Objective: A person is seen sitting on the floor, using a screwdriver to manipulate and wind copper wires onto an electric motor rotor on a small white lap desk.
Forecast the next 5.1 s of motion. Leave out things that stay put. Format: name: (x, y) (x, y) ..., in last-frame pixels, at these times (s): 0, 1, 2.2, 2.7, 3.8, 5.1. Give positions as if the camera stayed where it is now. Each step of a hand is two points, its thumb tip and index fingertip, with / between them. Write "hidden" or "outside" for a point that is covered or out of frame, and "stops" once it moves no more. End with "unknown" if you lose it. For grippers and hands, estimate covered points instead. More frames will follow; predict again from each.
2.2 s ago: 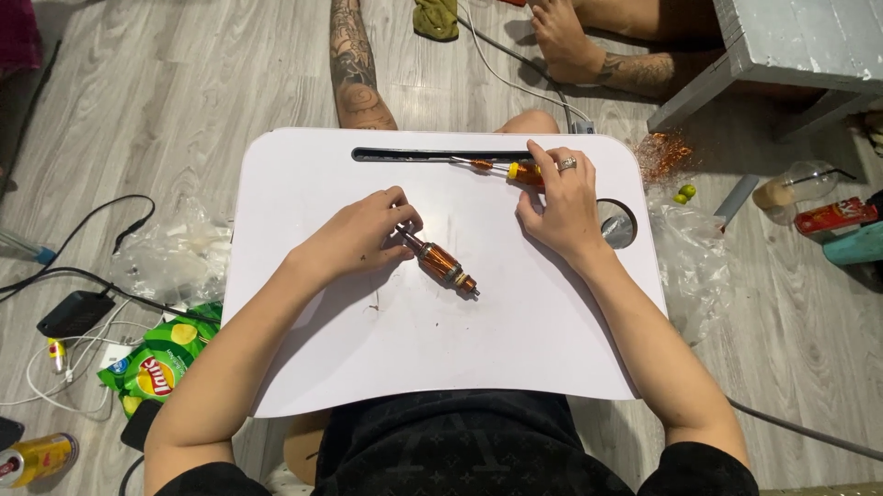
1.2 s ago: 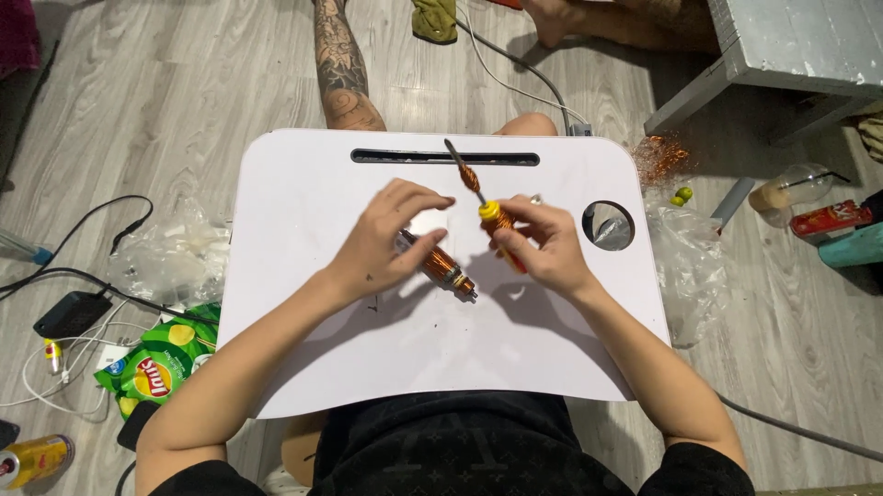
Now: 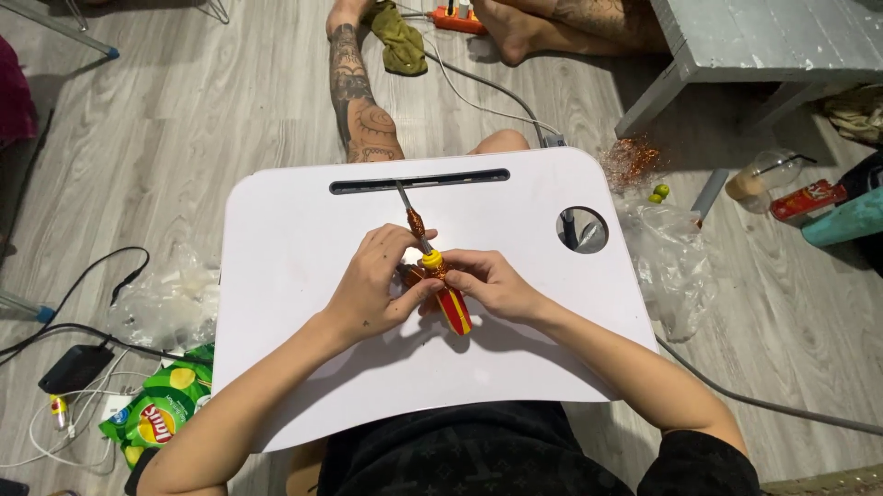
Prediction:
left hand: (442, 282)/(429, 250) (455, 302)/(435, 256) (449, 297)/(436, 253) (450, 293)/(436, 249) stops
right hand: (440, 279)/(416, 265) (448, 288)/(410, 285) (439, 316)/(413, 295) (442, 308)/(415, 286) stops

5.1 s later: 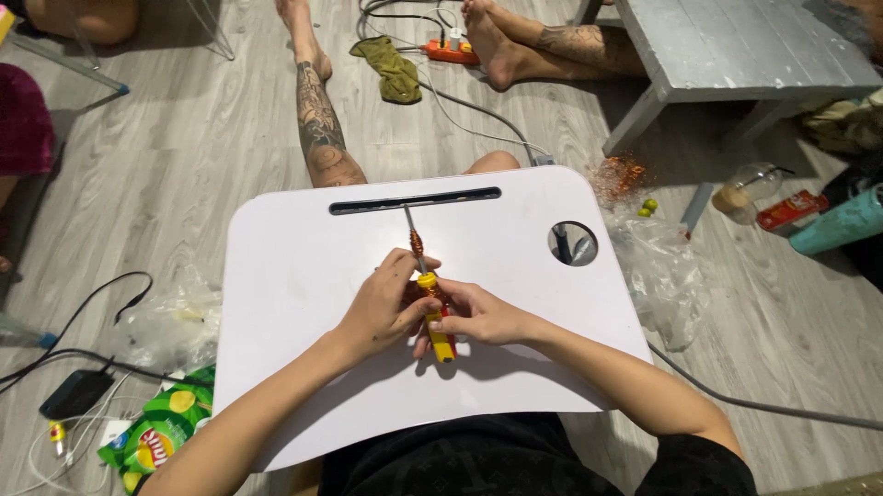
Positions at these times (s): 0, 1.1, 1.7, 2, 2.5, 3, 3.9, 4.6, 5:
red and yellow screwdriver: (428, 281) (393, 282) (396, 276) (409, 278) (394, 291) stops
left hand: (442, 303)/(432, 274) (393, 253)/(411, 268) (407, 268)/(420, 273) (417, 279)/(418, 275) (419, 288)/(418, 284) stops
right hand: (439, 324)/(410, 301) (429, 323)/(409, 284) (441, 286)/(426, 270) (442, 274)/(433, 259) (441, 277)/(439, 275) stops

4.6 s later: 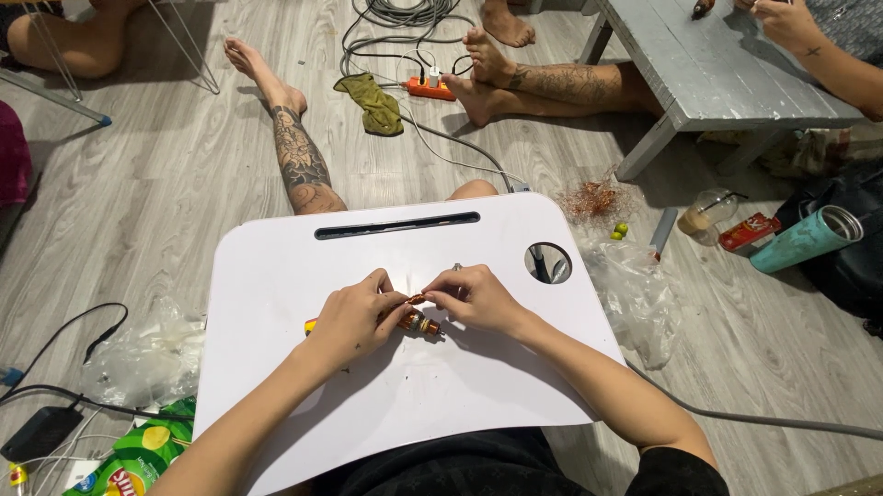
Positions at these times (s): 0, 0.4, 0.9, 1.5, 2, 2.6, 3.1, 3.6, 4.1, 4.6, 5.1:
red and yellow screwdriver: (379, 309) (383, 309) (386, 306) (386, 305) (384, 307) (373, 303) (377, 308) (374, 309) (372, 306) (362, 298) (359, 293)
left hand: (404, 307)/(402, 303) (405, 310)/(402, 304) (407, 306)/(407, 300) (406, 306)/(408, 298) (404, 303)/(400, 300) (397, 294)/(392, 286) (401, 298)/(398, 295) (398, 296)/(396, 296) (392, 297)/(397, 287) (382, 284)/(385, 276) (379, 281)/(382, 274)
right hand: (427, 297)/(425, 295) (425, 298)/(424, 296) (432, 295)/(426, 295) (431, 293)/(425, 294) (432, 294)/(425, 296) (434, 296)/(426, 283) (439, 297)/(438, 298) (442, 300)/(439, 306) (447, 294)/(443, 305) (442, 288)/(439, 294) (443, 289)/(443, 294)

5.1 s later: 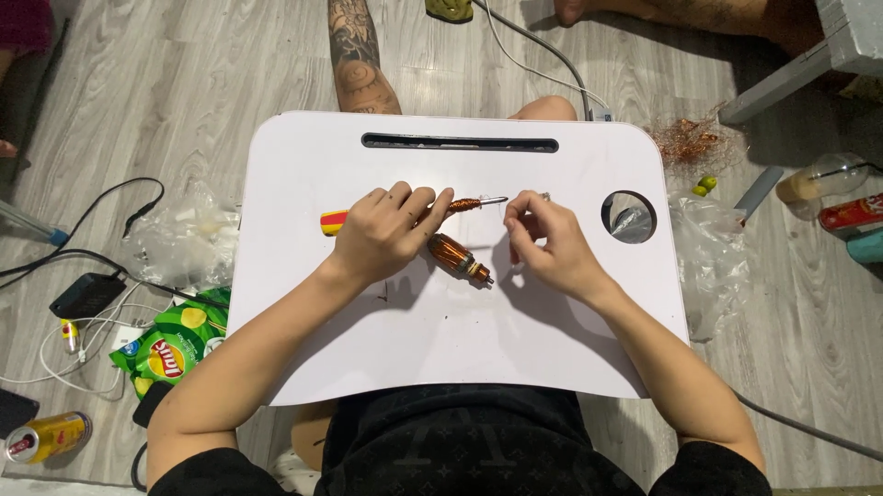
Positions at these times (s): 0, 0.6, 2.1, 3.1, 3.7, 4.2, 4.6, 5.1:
red and yellow screwdriver: (414, 211) (420, 218) (400, 199) (399, 202) stops
thin copper wire strand: hidden hidden hidden (487, 225) (487, 227) (492, 228) (514, 204) (524, 190)
left hand: (438, 200)/(442, 193) (446, 211)/(449, 202) (477, 235)/(484, 212) (474, 228)/(479, 229) (469, 219)/(475, 222) (475, 234)/(476, 242) (476, 230)/(482, 224) (465, 222)/(474, 217)
right hand: (508, 221)/(506, 227) (525, 203)/(526, 209) (508, 220)/(502, 227) (504, 217)/(498, 222) (498, 226)/(503, 227) (507, 213)/(503, 219) (548, 184)/(548, 192) (574, 164)/(574, 171)

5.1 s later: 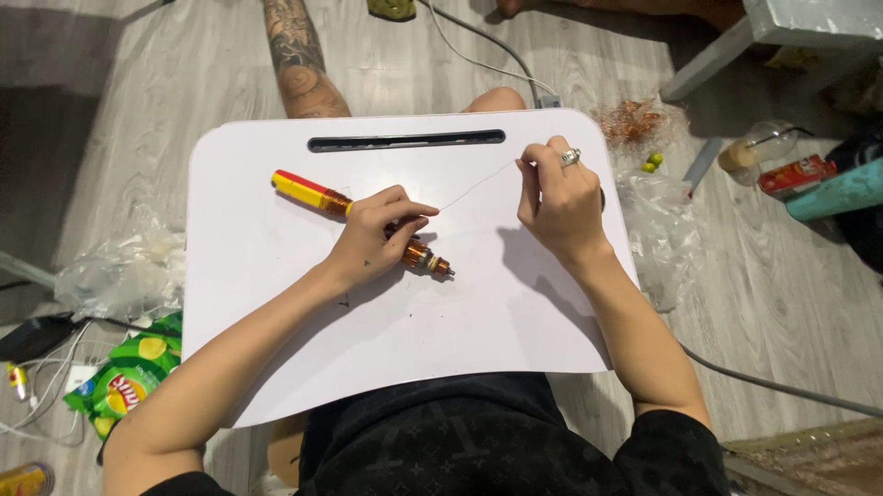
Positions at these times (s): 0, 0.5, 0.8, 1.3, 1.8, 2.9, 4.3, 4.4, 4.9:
red and yellow screwdriver: (352, 208) (346, 207) (350, 209) (349, 209) (343, 210) (323, 203) stops
thin copper wire strand: (479, 183) (450, 187) (461, 190) (480, 195) (500, 200) (443, 189) (477, 165) (480, 164) (489, 162)
left hand: (425, 219)/(434, 214) (424, 219)/(430, 215) (422, 219)/(429, 217) (425, 220)/(431, 217) (422, 221)/(430, 214) (395, 204)/(403, 197) stops
right hand: (523, 153)/(524, 160) (503, 154)/(496, 153) (444, 204)/(416, 186) (437, 216)/(430, 212) (450, 201)/(445, 204) (491, 176)/(478, 181) (585, 135)/(568, 126) (595, 132)/(575, 124) (609, 112)/(596, 106)

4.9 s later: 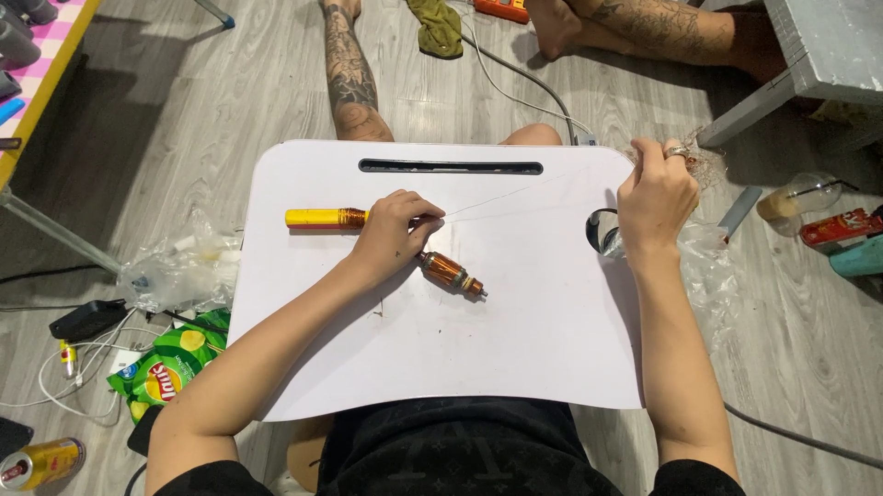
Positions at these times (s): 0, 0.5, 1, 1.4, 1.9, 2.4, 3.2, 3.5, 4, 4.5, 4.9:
copper-wound motor rotor: (446, 270) (446, 270) (452, 276) (461, 289) (452, 321) (449, 257) (439, 241) (435, 242) (427, 238) (433, 243) (441, 240)
thin copper wire strand: (527, 190) (525, 194) (509, 186) (483, 214) (488, 227) (508, 211) (502, 230) (500, 237) (522, 219) stops
left hand: (437, 221)/(441, 217) (432, 221)/(438, 217) (461, 256)/(457, 249) (474, 320)/(471, 297) (479, 309)/(477, 290) (468, 260)/(477, 243) (450, 227)/(468, 227) (447, 227)/(464, 226) (445, 227)/(459, 234) (450, 233)/(465, 228) (455, 242)/(464, 232)
right hand: (648, 151)/(635, 145) (666, 155)/(661, 142) (597, 172)/(583, 167) (574, 201)/(559, 192) (562, 205)/(543, 200) (516, 223)/(512, 222) (486, 242)/(499, 236) (486, 242)/(499, 235) (475, 264)/(483, 207) (471, 261)/(467, 262) (474, 249)/(469, 247)

